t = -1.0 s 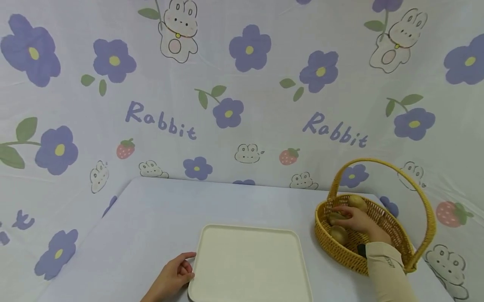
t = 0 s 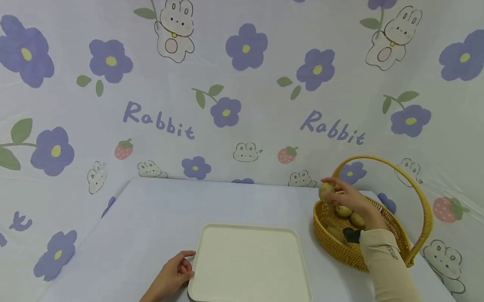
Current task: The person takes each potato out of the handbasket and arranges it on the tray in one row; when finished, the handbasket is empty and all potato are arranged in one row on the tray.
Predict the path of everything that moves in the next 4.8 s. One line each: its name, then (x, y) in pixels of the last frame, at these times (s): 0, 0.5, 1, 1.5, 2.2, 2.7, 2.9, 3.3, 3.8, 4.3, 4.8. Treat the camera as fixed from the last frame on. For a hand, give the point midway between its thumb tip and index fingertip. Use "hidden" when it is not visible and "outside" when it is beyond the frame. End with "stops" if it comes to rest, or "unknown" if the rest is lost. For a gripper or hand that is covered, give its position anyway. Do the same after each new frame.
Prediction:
brownish oval potato: (327, 191) (238, 210) (215, 227) (209, 229) stops
pale yellow potato: (335, 233) (335, 233) (335, 233) (335, 233) (335, 233) (335, 233) (335, 233) (335, 233) (334, 230) (311, 196) (252, 218)
right hand: (319, 185) (240, 205) (218, 220) (215, 219) (304, 179) (353, 181) (350, 185) (328, 210) (326, 223) (309, 189) (251, 211)

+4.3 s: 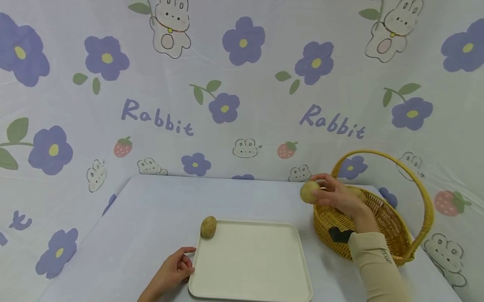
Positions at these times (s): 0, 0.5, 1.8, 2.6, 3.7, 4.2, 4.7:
pale yellow potato: (310, 192) (251, 214) (226, 227) stops
long yellow potato: (358, 194) (358, 194) (358, 194) (358, 194) (356, 198) (347, 180) (288, 194)
right hand: (308, 184) (250, 207) (237, 210) (350, 177) (346, 191) (338, 173) (285, 191)

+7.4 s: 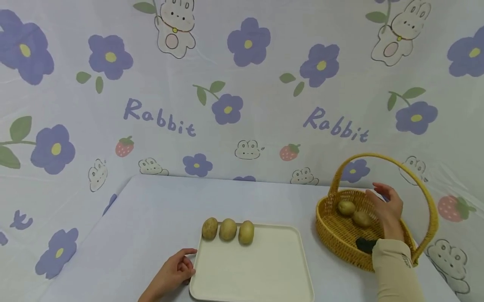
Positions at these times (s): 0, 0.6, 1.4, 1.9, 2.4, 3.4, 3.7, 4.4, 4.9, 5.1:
small round brown potato: (361, 219) (360, 217) (329, 182) (270, 223) (267, 233) stops
right hand: (362, 184) (351, 206) (323, 178) (270, 215) (265, 226) (315, 187) (346, 179) (346, 193) (334, 202) (333, 205)

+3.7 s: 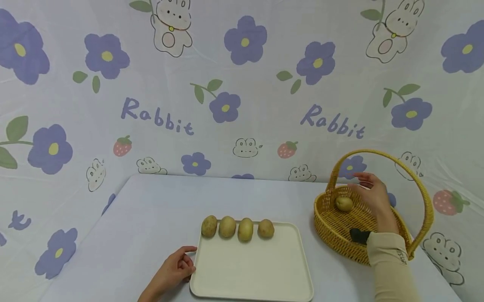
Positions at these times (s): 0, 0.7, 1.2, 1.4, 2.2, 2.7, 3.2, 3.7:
greenish yellow potato: (344, 204) (344, 204) (339, 204) (338, 207) (310, 193) (287, 226) (286, 229) (284, 229)
right hand: (343, 176) (343, 189) (332, 199) (331, 202) (306, 188) (284, 218) stops

